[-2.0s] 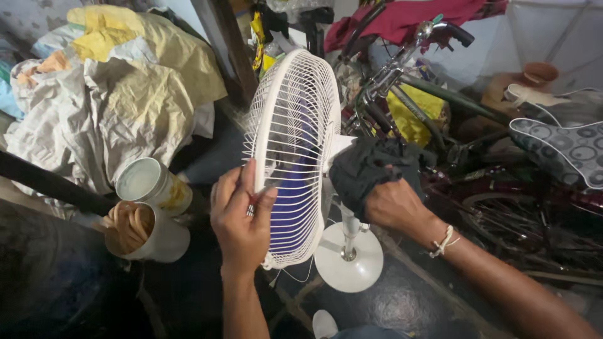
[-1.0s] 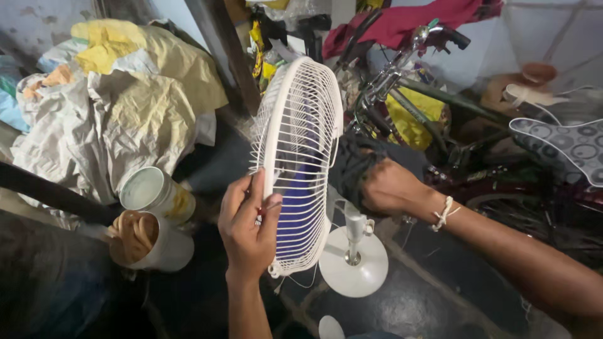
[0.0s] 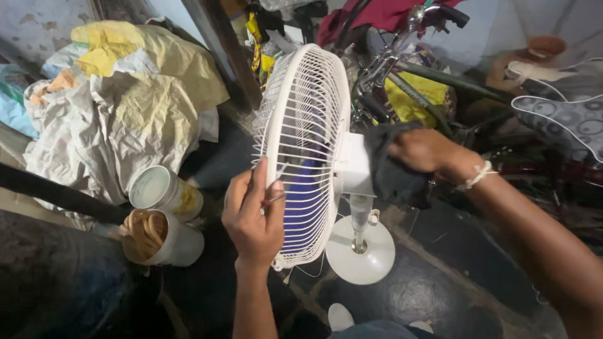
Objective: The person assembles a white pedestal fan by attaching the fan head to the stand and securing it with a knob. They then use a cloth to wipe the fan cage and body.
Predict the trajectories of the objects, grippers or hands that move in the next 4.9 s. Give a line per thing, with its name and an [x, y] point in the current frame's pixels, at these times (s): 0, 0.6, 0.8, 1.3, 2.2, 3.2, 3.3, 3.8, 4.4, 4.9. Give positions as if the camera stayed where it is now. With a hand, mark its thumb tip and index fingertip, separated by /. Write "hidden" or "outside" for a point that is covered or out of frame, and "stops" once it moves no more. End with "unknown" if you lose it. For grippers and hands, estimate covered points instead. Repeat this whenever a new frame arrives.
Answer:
white pedestal fan: [327, 163] [349, 173] [350, 176] [345, 175] [337, 176] [339, 171] [342, 171] [349, 167] [350, 168] [344, 169]
dark cloth: [394, 168] [411, 186] [410, 187] [416, 176] [368, 150] [395, 169] [400, 170] [396, 196] [392, 230] [422, 184]
left hand: [278, 183]/[265, 160] [287, 179]/[283, 158] [285, 177]/[280, 155] [276, 174]/[270, 154] [281, 180]/[272, 159] [274, 183]/[266, 162] [275, 181]/[267, 162] [275, 177]/[268, 157] stops
right hand: [391, 151]/[403, 153] [428, 159]/[415, 160] [428, 165]/[413, 161] [420, 172]/[407, 166] [357, 186]/[347, 157] [378, 140]/[372, 154] [387, 145]/[374, 157] [412, 176]/[399, 167] [413, 216]/[397, 211] [407, 207]/[416, 195]

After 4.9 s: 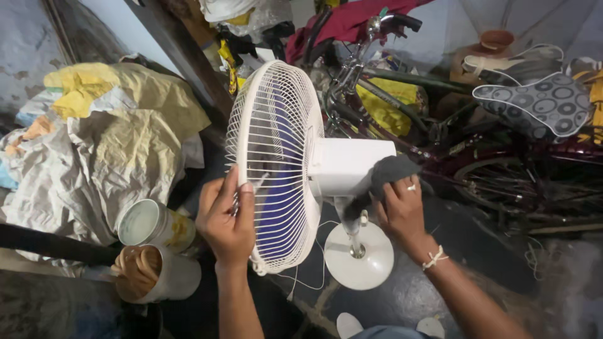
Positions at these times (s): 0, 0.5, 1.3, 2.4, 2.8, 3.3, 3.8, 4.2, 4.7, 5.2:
white pedestal fan: [307, 169] [299, 169] [295, 177] [299, 172] [303, 167] [303, 167] [301, 171] [303, 170] [312, 169] [310, 174]
dark cloth: [388, 176] [368, 154] [342, 174] [353, 162] [357, 212] [396, 184] [337, 144] [371, 167] [398, 176] [393, 222]
left hand: [247, 185]/[235, 165] [247, 189]/[233, 168] [243, 193]/[231, 174] [246, 189]/[234, 169] [245, 186]/[234, 166] [250, 188]/[229, 169] [248, 192]/[234, 172] [247, 190]/[236, 170] [244, 186]/[233, 166] [241, 218]/[234, 201]
right hand: [378, 200]/[384, 187] [328, 185]/[323, 160] [322, 159]/[326, 140] [328, 211]/[317, 196] [345, 224]/[341, 221] [391, 208]/[384, 195] [331, 165]/[340, 156] [366, 133]/[364, 144] [416, 164]/[404, 162] [414, 206]/[400, 205]

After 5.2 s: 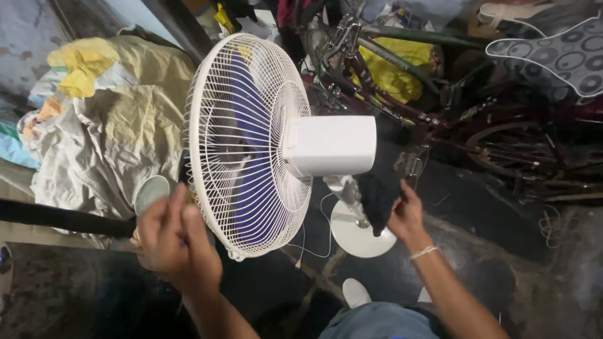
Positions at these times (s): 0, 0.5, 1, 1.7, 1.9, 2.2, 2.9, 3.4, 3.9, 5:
dark cloth: [382, 196] [357, 244] [362, 254] [352, 271] [353, 276] [348, 287] [332, 283] [384, 254] [373, 200] [383, 211]
small red-handled screwdriver: hidden [336, 241] [342, 253] [335, 262] [335, 269] [324, 274] [320, 271] [341, 245] [334, 224] [338, 198]
left hand: [193, 206]/[185, 189] [352, 247]/[345, 230] [351, 252]/[349, 253] [346, 266]/[339, 267] [345, 272]/[338, 270] [336, 279]/[328, 272] [331, 276]/[325, 272] [351, 248]/[343, 237] [346, 224]/[329, 208] [346, 191]/[338, 189]
right hand: [404, 179]/[389, 178] [366, 233]/[361, 234] [362, 268]/[367, 255] [351, 286]/[352, 258] [351, 286]/[353, 258] [361, 284]/[355, 280] [346, 281]/[347, 264] [384, 247]/[386, 240] [379, 207]/[373, 192] [383, 186]/[377, 185]

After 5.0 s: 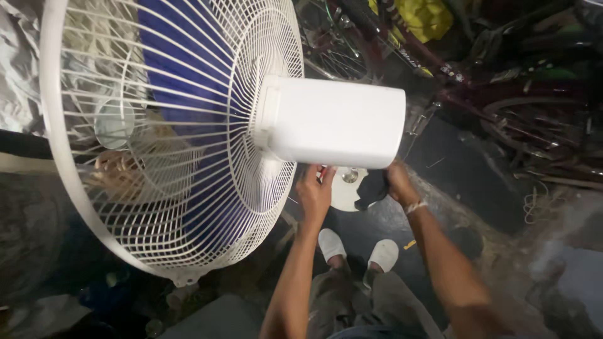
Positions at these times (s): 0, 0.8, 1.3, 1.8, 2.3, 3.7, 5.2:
white pedestal fan: [254, 118] [255, 118] [254, 116] [259, 116] [263, 112] [265, 113] [202, 147]
dark cloth: [373, 187] [367, 172] [366, 173] [372, 183] [379, 172] [347, 166] [372, 163]
small red-handled screwdriver: [322, 174] [322, 174] [322, 174] [322, 173] [323, 169] [321, 170] [280, 235]
left hand: [334, 168]/[325, 164] [335, 166]/[325, 163] [336, 165]/[326, 164] [335, 163]/[322, 155] [335, 161]/[324, 164] [331, 163]/[323, 159] [285, 226]/[279, 221]
right hand: [378, 159]/[372, 156] [376, 182]/[359, 165] [363, 175]/[360, 163] [359, 164]/[354, 165] [385, 142]/[378, 139] [351, 155]/[351, 146] [355, 144]/[377, 86]

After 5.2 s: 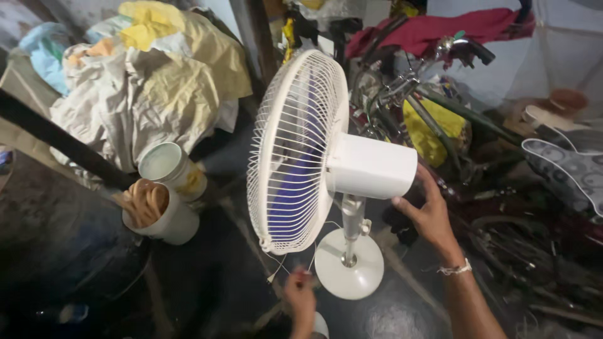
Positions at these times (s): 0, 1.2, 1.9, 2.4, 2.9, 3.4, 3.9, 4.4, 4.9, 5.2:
white pedestal fan: [326, 164] [329, 175] [349, 163] [357, 156] [358, 153] [371, 145] [369, 142] [362, 150] [348, 149] [344, 150]
dark cloth: [405, 217] [424, 245] [416, 241] [412, 256] [395, 264] [378, 263] [386, 255] [393, 247] [380, 221] hidden
small red-handled screwdriver: [301, 279] [297, 283] [269, 239] [253, 208] [248, 185] [274, 182] [335, 203] [334, 218] [339, 217] [340, 221]
left hand: [308, 271]/[303, 266] [322, 284]/[286, 253] [283, 238]/[270, 226] [270, 203]/[266, 200] [263, 181]/[262, 176] [289, 183]/[289, 179] [347, 206]/[344, 200] [346, 219]/[348, 216] [360, 224]/[347, 201] [372, 235]/[344, 198]
right hand: [395, 200]/[415, 166] [415, 233]/[423, 221] [411, 214]/[427, 188] [412, 231]/[433, 208] [391, 238]/[430, 205] [365, 251]/[404, 219] [370, 249]/[406, 217] [376, 247]/[403, 219] [367, 235]/[387, 202] [353, 229]/[368, 197]

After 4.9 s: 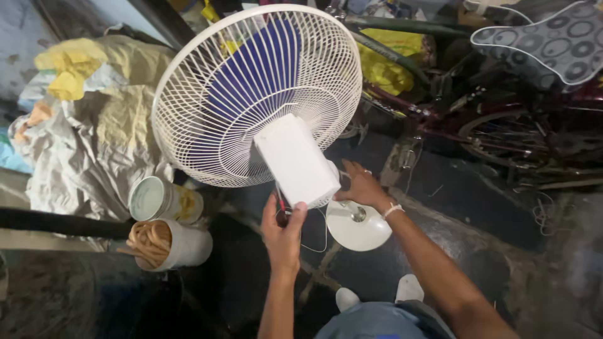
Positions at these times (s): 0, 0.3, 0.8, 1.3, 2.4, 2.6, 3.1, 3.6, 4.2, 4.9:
white pedestal fan: [276, 129] [272, 133] [273, 134] [272, 143] [291, 147] [288, 150] [287, 150] [280, 154] [300, 171] [288, 169]
dark cloth: [344, 181] hidden hidden hidden [341, 247] [350, 232] [349, 238] [350, 241] [391, 246] [404, 197]
small red-handled screwdriver: [281, 205] [281, 210] [282, 215] [291, 232] [308, 242] [277, 241] [198, 239] [195, 215] [188, 283] hidden
left hand: [301, 204]/[285, 185] [316, 210]/[279, 185] [309, 210]/[268, 188] [315, 222]/[277, 199] [307, 245]/[306, 224] [293, 263]/[293, 244] [221, 235]/[177, 217] [207, 212]/[193, 198] [195, 261]/[186, 255] [212, 263]/[196, 256]
right hand: [336, 199]/[345, 160] [320, 200]/[325, 163] [315, 193]/[326, 169] [318, 201]/[327, 181] [327, 229]/[367, 182] [329, 224]/[366, 179] [331, 225]/[380, 175] [345, 227]/[381, 182] [398, 237]/[424, 186] [376, 217]/[400, 149]

